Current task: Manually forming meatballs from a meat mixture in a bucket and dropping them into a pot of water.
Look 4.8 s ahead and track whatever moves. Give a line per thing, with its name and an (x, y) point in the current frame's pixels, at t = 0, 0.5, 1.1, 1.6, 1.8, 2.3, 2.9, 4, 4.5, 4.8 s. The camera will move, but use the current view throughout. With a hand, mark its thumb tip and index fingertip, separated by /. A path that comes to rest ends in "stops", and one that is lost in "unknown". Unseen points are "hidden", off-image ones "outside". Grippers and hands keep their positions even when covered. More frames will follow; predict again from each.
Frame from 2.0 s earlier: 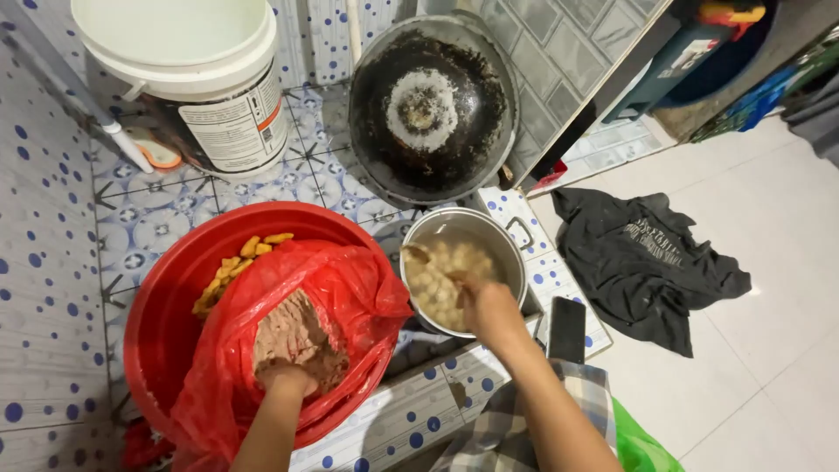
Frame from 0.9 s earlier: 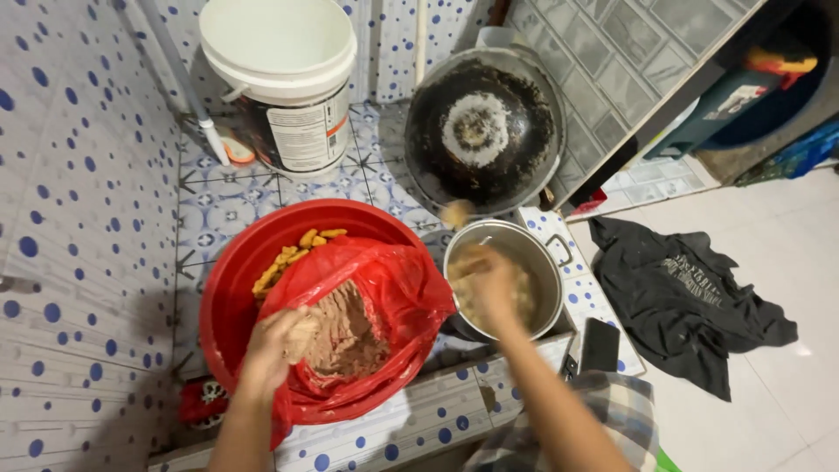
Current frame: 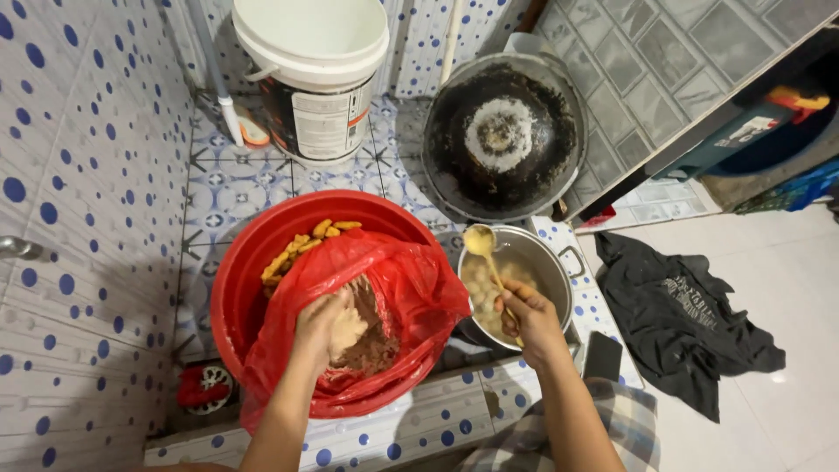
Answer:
gold spoon: (490, 262) (521, 258) (518, 261) (515, 261) (515, 260) (515, 260) (491, 267) (445, 285) (411, 284) (398, 286)
handful of meat paste: (346, 325) (343, 325) (345, 319) (353, 315) (353, 316) (355, 310) (359, 310) (362, 307) (364, 304) (369, 316)
left hand: (343, 289)/(342, 303) (335, 288)/(339, 300) (370, 301)/(350, 304) (381, 300)/(372, 294) (371, 293)/(352, 305) (376, 291)/(372, 282) (384, 290)/(375, 280) (389, 296)/(375, 298) (398, 304)/(384, 292) (398, 303)/(381, 310)
right hand: (506, 293)/(500, 279) (534, 290)/(528, 274) (530, 290)/(523, 274) (528, 289)/(521, 275) (528, 291)/(522, 275) (528, 290)/(520, 274) (513, 297)/(507, 282) (472, 319)/(459, 304) (451, 322)/(440, 293) (442, 329)/(428, 292)

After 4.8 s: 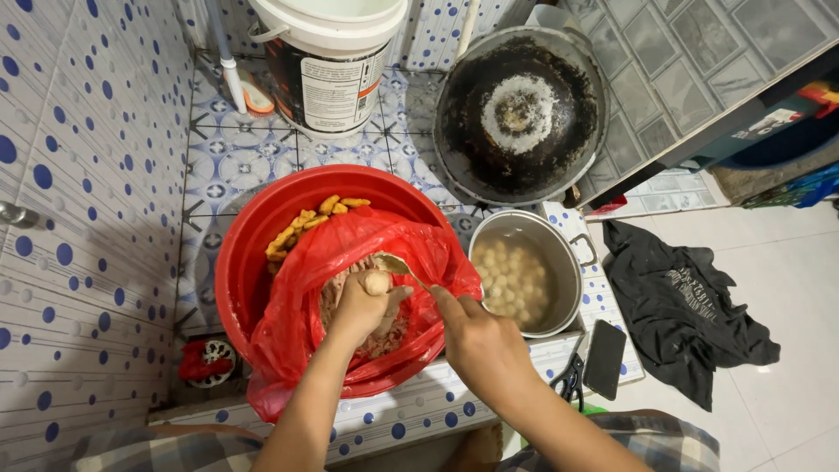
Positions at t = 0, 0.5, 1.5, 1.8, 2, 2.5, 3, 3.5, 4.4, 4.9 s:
gold spoon: (412, 274) (415, 317) (505, 262) (509, 264) (523, 260) (498, 256) (461, 250) (448, 280) (452, 229) (423, 261)
pale meatball: (376, 282) (395, 307) hidden hidden hidden hidden hidden hidden hidden hidden
left hand: (407, 289)/(388, 296) (382, 308)/(387, 303) (346, 334)/(337, 333) (373, 313)/(364, 322) (390, 289)/(381, 311) (386, 293)/(381, 289) (383, 267)/(366, 286) (386, 283)/(372, 289) (397, 273)/(394, 284) (387, 279)/(384, 285)
right hand: (457, 320)/(443, 282) (449, 335)/(440, 331) (520, 276)/(515, 268) (519, 274)/(513, 267) (531, 276)/(527, 271) (543, 268)/(536, 262) (477, 278)/(469, 264) (470, 307)/(461, 294) (476, 269)/(473, 253) (458, 292)/(445, 273)

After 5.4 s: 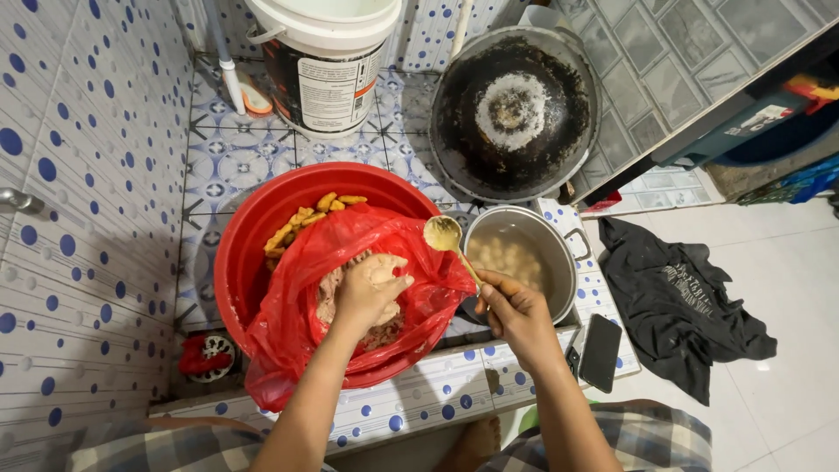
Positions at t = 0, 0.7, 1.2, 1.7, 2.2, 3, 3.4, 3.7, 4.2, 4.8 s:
gold spoon: (460, 256) (439, 261) (411, 277) (414, 301) (515, 266) (418, 314) (444, 301) (582, 286) (584, 368) (529, 382)
handful of meat paste: (381, 295) (381, 296) (383, 306) hidden hidden (387, 290) (366, 277) (352, 297) (347, 295) (364, 296)
pale meatball: hidden hidden (381, 278) (394, 290) (505, 258) hidden hidden hidden hidden hidden
left hand: (404, 277)/(401, 264) (410, 276)/(398, 265) (409, 290)/(393, 293) (384, 297)/(386, 297) (381, 297)/(379, 301) (408, 264)/(394, 261) (381, 265)/(381, 265) (361, 262)/(345, 279) (342, 255)/(345, 282) (373, 262)/(366, 269)
right hand: (487, 289)/(477, 271) (467, 299)/(454, 279) (448, 318)/(440, 288) (448, 324)/(435, 321) (528, 285)/(524, 279) (453, 329)/(438, 324) (474, 322)/(459, 311) (620, 306)/(608, 297) (625, 404)/(605, 388) (580, 405)/(560, 390)

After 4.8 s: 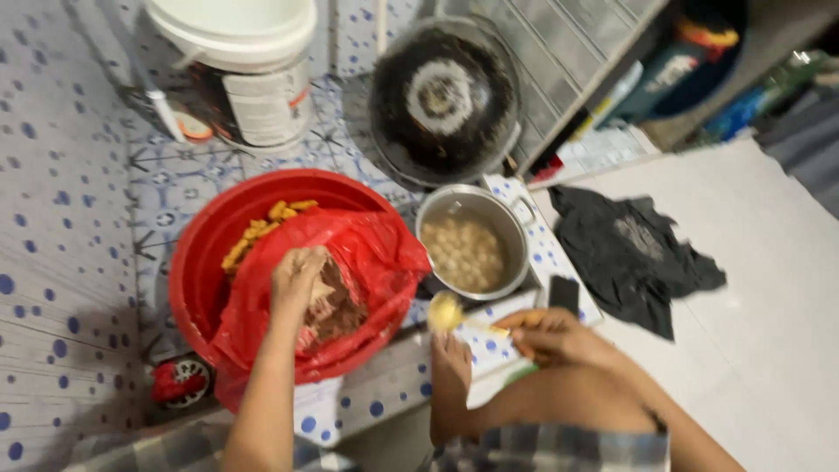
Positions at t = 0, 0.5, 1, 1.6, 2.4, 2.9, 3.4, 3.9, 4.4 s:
gold spoon: (472, 324) (426, 153) (353, 220) (370, 208) (351, 217) (327, 236) (348, 270) (457, 217) (436, 202)
handful of meat paste: (315, 283) (322, 281) (314, 267) (317, 265) (312, 259) (318, 282) stops
pale meatball: hidden hidden hidden hidden hidden (307, 264) (326, 269) (443, 211) hidden
left hand: (317, 249)/(313, 258) (337, 274)/(330, 267) (337, 257)/(334, 254) (339, 247)/(334, 257) (338, 257)/(329, 247) (337, 259)/(326, 259) (329, 281)/(332, 284) (335, 287)/(330, 294) (336, 264)/(317, 277)
right hand: (518, 333)/(499, 325) (452, 173)/(440, 163) (389, 237)/(373, 229) (400, 227)/(390, 220) (391, 246)/(374, 224) (377, 263)/(352, 235) (381, 274)/(371, 276) (473, 233)/(466, 227) (453, 221)/(446, 214)

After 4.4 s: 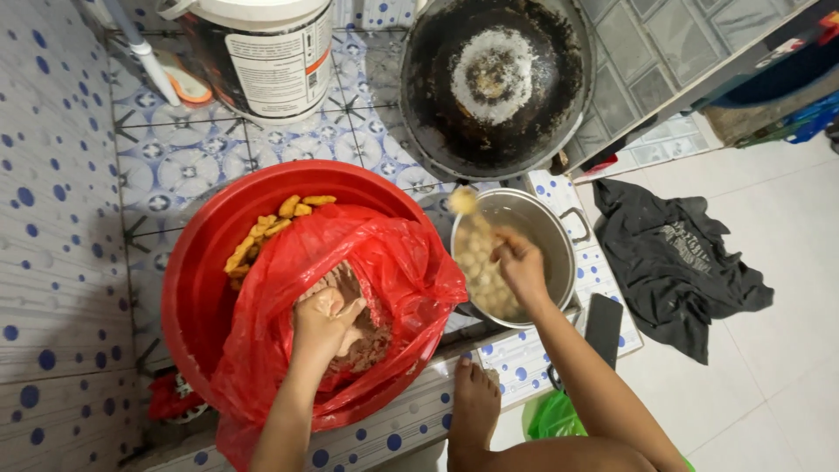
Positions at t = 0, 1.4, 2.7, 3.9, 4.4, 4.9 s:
gold spoon: (480, 222) (420, 276) (418, 278) (410, 269) (362, 288) (375, 310)
left hand: (357, 299)/(335, 317) (364, 296)/(344, 303) (377, 304)/(364, 297) (361, 285)/(358, 305) (376, 306)/(360, 306) (354, 315)/(352, 315)
right hand: (499, 248)/(491, 237) (458, 301)/(444, 292) (455, 300)/(444, 294) (449, 296)/(437, 287) (422, 327)/(400, 300) (417, 333)/(402, 321)

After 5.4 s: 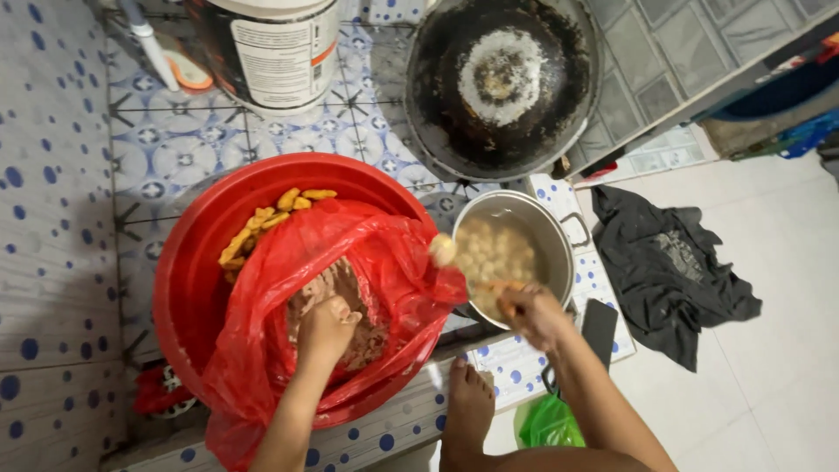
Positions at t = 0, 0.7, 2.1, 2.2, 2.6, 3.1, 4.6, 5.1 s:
gold spoon: (465, 269) (509, 222) (392, 237) (299, 383) (513, 141) (204, 401) (539, 182) (383, 285)
left hand: (356, 319)/(348, 320) (354, 302)/(339, 314) (338, 292)/(331, 315) (360, 304)/(351, 311) (367, 310)/(351, 320) (390, 288)/(391, 287) (386, 309)/(362, 314) (381, 311)/(371, 302)
right hand: (503, 296)/(505, 314) (522, 248)/(516, 238) (459, 301)/(443, 272) (404, 378)/(350, 367) (509, 170)/(513, 157) (348, 329)/(316, 319) (542, 230)/(547, 210) (438, 332)/(420, 297)

